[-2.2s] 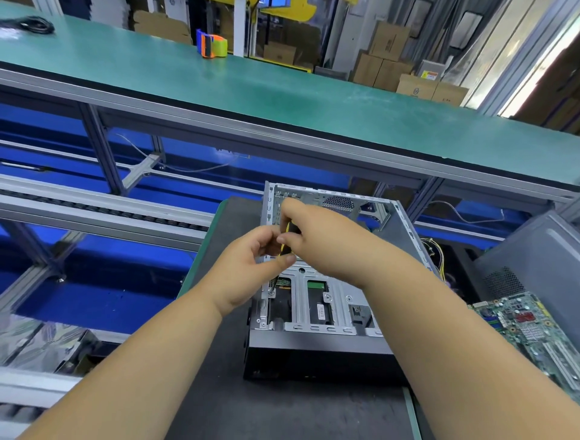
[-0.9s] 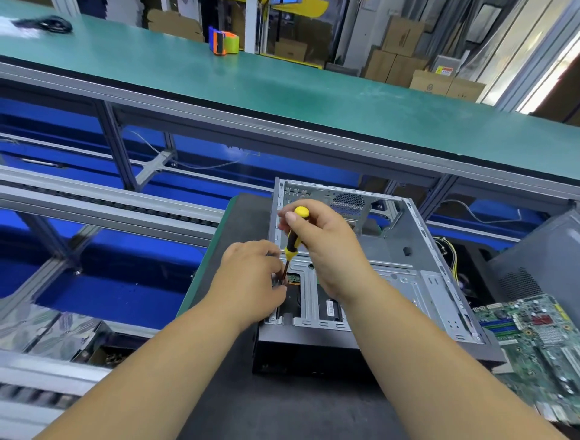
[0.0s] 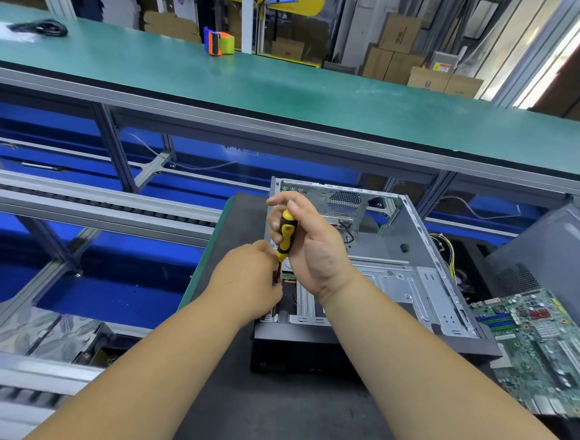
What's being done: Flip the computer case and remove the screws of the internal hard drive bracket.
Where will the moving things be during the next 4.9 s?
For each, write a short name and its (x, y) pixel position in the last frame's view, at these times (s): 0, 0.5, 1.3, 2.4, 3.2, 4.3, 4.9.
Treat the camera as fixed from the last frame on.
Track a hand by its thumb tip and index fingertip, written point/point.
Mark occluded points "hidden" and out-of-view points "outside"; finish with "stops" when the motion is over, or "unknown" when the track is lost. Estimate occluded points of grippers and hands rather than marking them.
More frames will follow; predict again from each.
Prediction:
right hand: (285, 206)/(270, 207) (292, 205)/(297, 219) (290, 208)/(291, 219) (295, 209)/(294, 220) (302, 189)/(279, 224) (307, 207)/(294, 219) (299, 206)/(287, 217)

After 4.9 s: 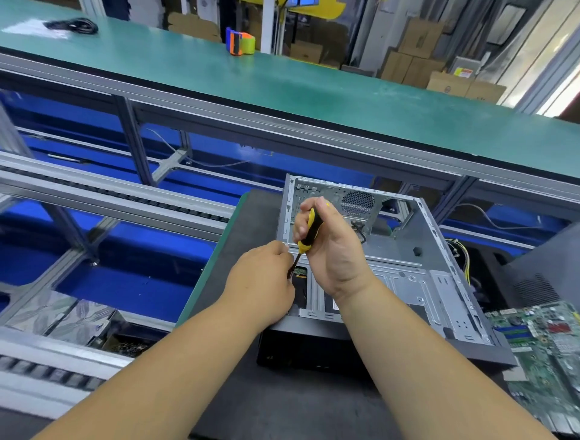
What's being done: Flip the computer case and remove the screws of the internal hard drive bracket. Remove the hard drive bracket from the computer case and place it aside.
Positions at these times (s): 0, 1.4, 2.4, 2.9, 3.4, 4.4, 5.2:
yellow and black screwdriver: (305, 243) (463, 211) outside (530, 338) (513, 360) (511, 365) (511, 365)
left hand: (289, 272)/(287, 264) (357, 247)/(363, 253) (519, 330)/(514, 329) (526, 319)/(521, 322) (525, 322)/(526, 326) (454, 287)/(457, 280) (305, 246)/(322, 233)
right hand: (314, 199)/(301, 210) (442, 191)/(435, 172) (566, 304)/(567, 328) (526, 343)/(516, 342) (496, 361)/(512, 355) (501, 257)/(503, 259) (325, 280)/(320, 243)

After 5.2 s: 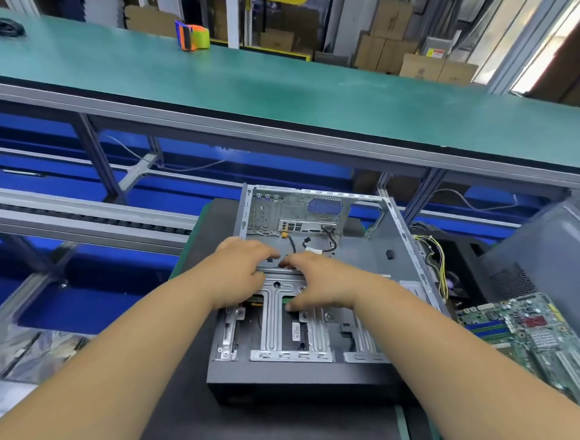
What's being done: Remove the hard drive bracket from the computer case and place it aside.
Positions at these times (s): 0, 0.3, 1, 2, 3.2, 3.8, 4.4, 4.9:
hard drive with green circuit board: (276, 319) (275, 317) (277, 299) (313, 214) (573, 288) (526, 299) (442, 335) (440, 334)
left hand: (260, 269)/(280, 251) (276, 254)/(285, 259) (282, 251)/(278, 257) (314, 235)/(289, 186) (553, 317)/(511, 239) (486, 289)/(471, 253) (472, 290)/(460, 257) (467, 298)/(459, 264)
right hand: (285, 305)/(280, 261) (285, 313)/(277, 258) (292, 263)/(290, 265) (346, 211)/(339, 210) outside (537, 286)/(560, 296) (447, 322)/(462, 322) (448, 324)/(467, 328)

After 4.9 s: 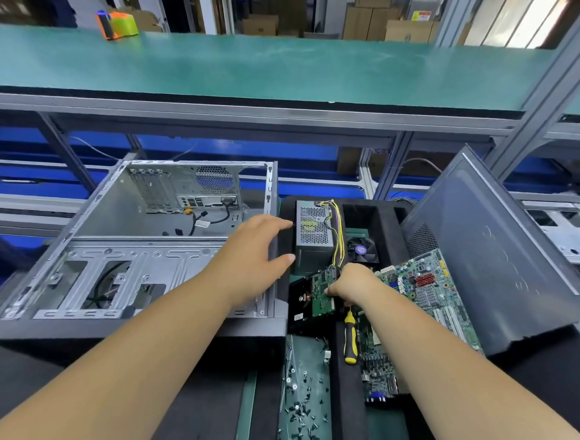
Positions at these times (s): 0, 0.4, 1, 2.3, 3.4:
open metal computer case: (163, 254) (163, 254) (175, 259) (133, 158) (151, 181)
left hand: (291, 252)/(293, 218) (223, 248)/(227, 212) (82, 224)/(54, 207) outside/(20, 145) (36, 225)/(34, 214)
right hand: (326, 287)/(343, 290) (311, 233)/(320, 244) (248, 221)/(280, 226) (231, 197)/(223, 181) (222, 274)/(244, 253)

